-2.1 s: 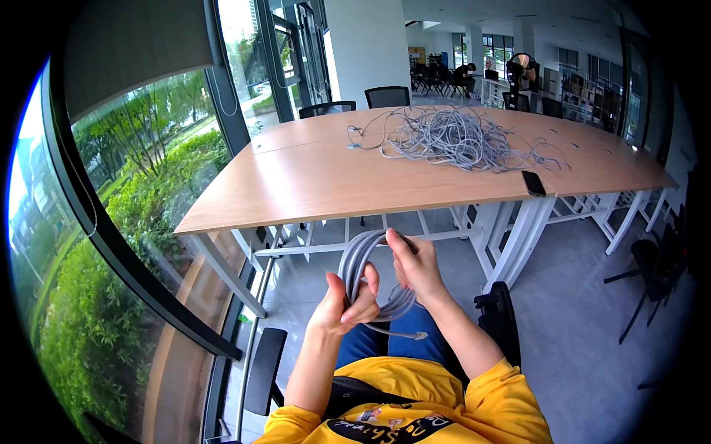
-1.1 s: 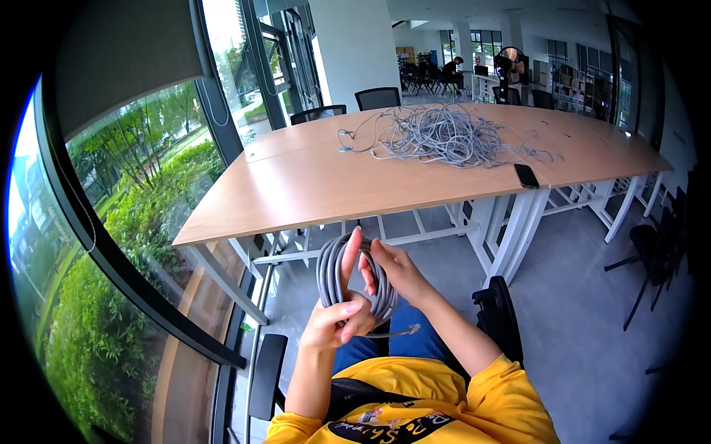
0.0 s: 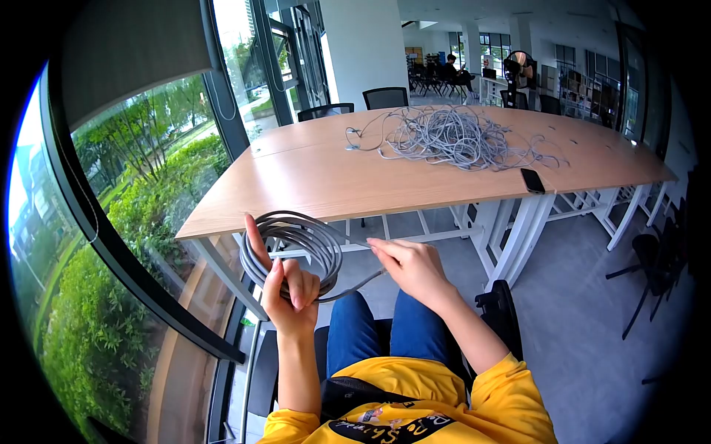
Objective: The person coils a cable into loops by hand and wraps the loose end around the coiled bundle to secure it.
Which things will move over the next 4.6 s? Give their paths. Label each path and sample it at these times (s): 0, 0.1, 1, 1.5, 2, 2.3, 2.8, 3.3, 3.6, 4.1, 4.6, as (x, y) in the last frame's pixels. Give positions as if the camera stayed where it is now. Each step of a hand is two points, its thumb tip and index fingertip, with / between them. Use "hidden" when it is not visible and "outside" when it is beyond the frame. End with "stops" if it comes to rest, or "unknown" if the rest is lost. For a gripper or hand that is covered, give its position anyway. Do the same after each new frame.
gray coiled network cable: (291, 255) (289, 256) (305, 254) (313, 257) (363, 278) (372, 284) (376, 292) (378, 287) (379, 286) (368, 272) (369, 275)
left hand: (276, 261)/(252, 223) (282, 257)/(258, 222) (322, 240)/(345, 252) (355, 253)/(355, 277) (364, 265)/(370, 296) (360, 279)/(358, 301) (355, 291)/(348, 310) (352, 269)/(369, 279) (356, 265)/(374, 272) (337, 259)/(361, 258) (331, 265)/(364, 276)
right hand: (380, 252)/(374, 239) (380, 255)/(375, 246) (367, 284)/(370, 276) (364, 298)/(377, 277) (381, 270)/(387, 265) (373, 271)/(395, 252) (367, 274)/(370, 253) (364, 257)/(379, 262) (364, 253)/(382, 260) (396, 227)/(387, 254) (392, 224)/(392, 257)

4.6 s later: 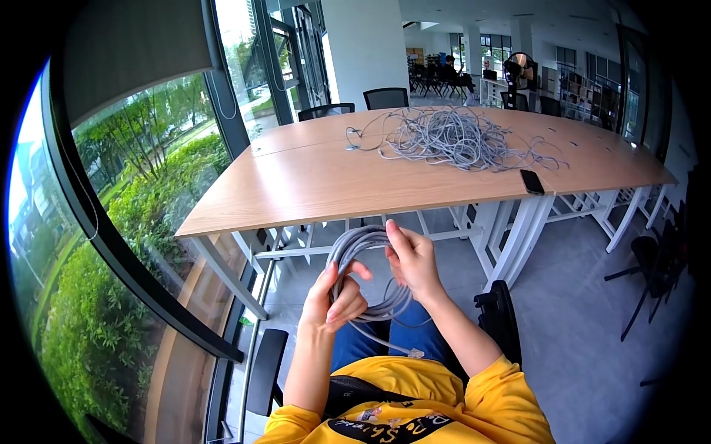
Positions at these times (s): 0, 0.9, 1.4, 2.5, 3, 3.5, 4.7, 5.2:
gray coiled network cable: (369, 273) (367, 272) (363, 276) (284, 251) (311, 256) (318, 251) (357, 272) (366, 285)
left hand: (331, 263)/(363, 274) (336, 253)/(362, 274) (318, 257)/(360, 237) (232, 245)/(249, 214) (273, 242)/(288, 220) (340, 245)/(323, 221) (341, 255)/(350, 286) (345, 271)/(361, 288)
right hand: (392, 222)/(392, 256) (392, 222)/(388, 259) (388, 227)/(377, 254) (400, 261)/(389, 250) (391, 272)/(383, 266) (370, 292)/(373, 285) (360, 266)/(370, 253) (366, 267)/(386, 246)

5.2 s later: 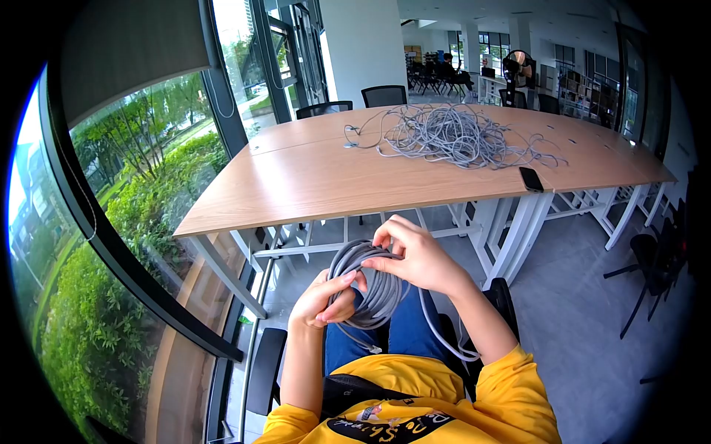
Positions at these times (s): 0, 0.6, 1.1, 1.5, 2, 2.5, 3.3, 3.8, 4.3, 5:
gray coiled network cable: (366, 284) (362, 280) (371, 281) (375, 273) (374, 276) (377, 294) (371, 284) (364, 281) stops
left hand: (345, 270)/(360, 287) (326, 261)/(349, 283) (331, 258)/(340, 293) (323, 251)/(367, 255) (346, 275)/(362, 289) (317, 257)/(369, 290) (348, 294)/(378, 248) (348, 288)/(368, 239) (352, 292)/(369, 238) (319, 263)/(345, 294)
right hand: (365, 266)/(385, 245) (370, 263)/(366, 244) (378, 232)/(378, 261) (386, 221)/(397, 254) (386, 223)/(397, 255) (362, 265)/(375, 276) (380, 242)/(373, 251) (388, 225)/(377, 258) (393, 226)/(382, 260) (390, 228)/(383, 262)

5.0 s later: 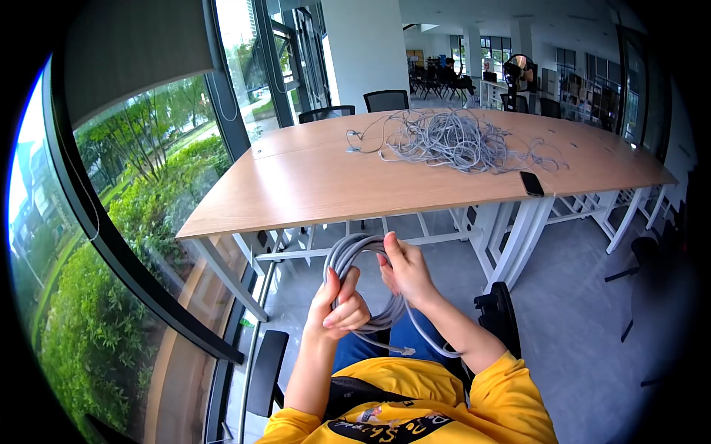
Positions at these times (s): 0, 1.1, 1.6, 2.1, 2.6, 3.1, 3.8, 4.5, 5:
gray coiled network cable: (366, 283) (316, 264) (278, 260) (305, 261) (342, 278) (364, 292) (366, 291) (375, 280) (372, 280)
left hand: (320, 266)/(345, 295) (277, 251)/(289, 221) (244, 254)/(246, 225) (318, 244)/(305, 227) (344, 270)/(362, 256) (329, 285)/(342, 306) (342, 284)/(344, 294) (362, 267)/(361, 272) (361, 258)/(361, 267)
right hand: (390, 232)/(384, 265) (382, 281)/(379, 270) (386, 269)/(378, 253) (366, 303)/(369, 296) (367, 287)/(387, 262) (366, 258)/(391, 247) (365, 264)/(372, 261) (375, 235)/(393, 260) (378, 232)/(393, 261)

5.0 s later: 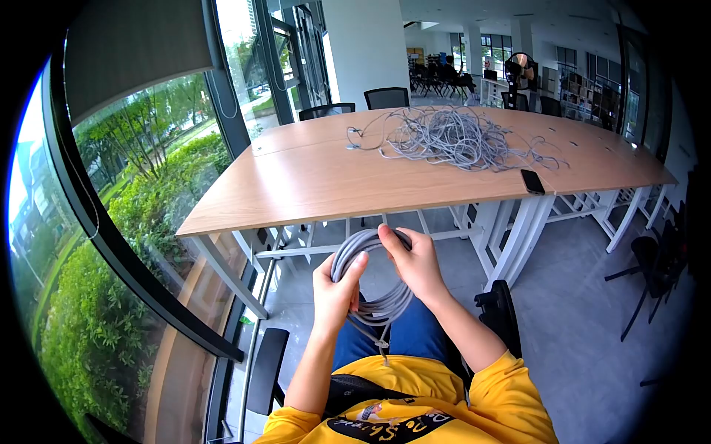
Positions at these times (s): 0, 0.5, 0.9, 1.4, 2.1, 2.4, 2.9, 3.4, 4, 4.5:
gray coiled network cable: (373, 277) (372, 277) (376, 268) (388, 246) stops
left hand: (362, 255)/(362, 264) (362, 253)/(360, 257) (377, 293)/(354, 235) (392, 300)/(337, 227) (385, 293)/(336, 227) (386, 289)/(336, 226) (390, 288)/(354, 239) (373, 265)/(336, 232) (362, 261)/(344, 239) (366, 263)/(341, 235)
right hand: (380, 229)/(394, 258) (378, 231)/(393, 260) (384, 213)/(390, 244) (412, 196)/(412, 230) (414, 198)/(399, 221) (413, 197)/(400, 220) (410, 200)/(405, 225) (413, 200)/(405, 220) (405, 205)/(401, 230) (408, 203)/(401, 223)

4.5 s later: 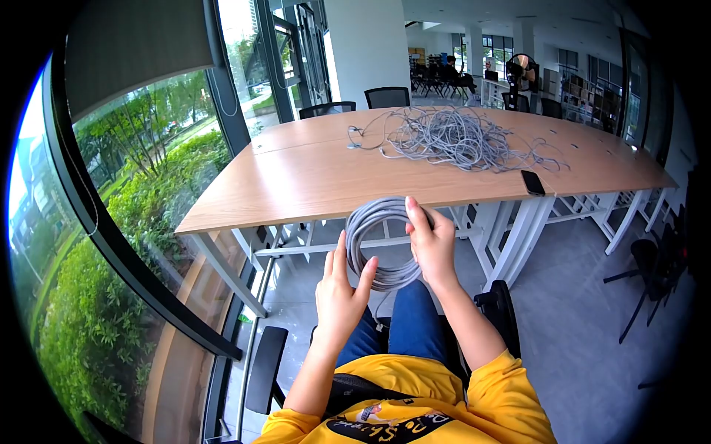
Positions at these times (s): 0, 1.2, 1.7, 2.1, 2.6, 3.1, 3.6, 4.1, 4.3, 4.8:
gray coiled network cable: (386, 243) (377, 300) (378, 297) (355, 281) (316, 264) (280, 257) (329, 258) (321, 272) (352, 283) (378, 310)
left hand: (367, 262)/(342, 234) (339, 324)/(381, 314) (359, 309)/(403, 266) (318, 292)/(357, 237) (287, 266)/(298, 223) (254, 253)/(252, 219) (354, 262)/(344, 227) (277, 290)/(305, 230) (321, 312)/(359, 253) (343, 333)/(397, 297)
right hand: (410, 203)/(403, 222) (376, 252)/(389, 276) (386, 239)/(396, 272) (397, 238)/(364, 265) (385, 274)/(379, 272) (394, 269)/(400, 269) (380, 314)/(382, 310) (415, 269)/(416, 261) (398, 239)/(387, 223) (384, 264)/(370, 272)

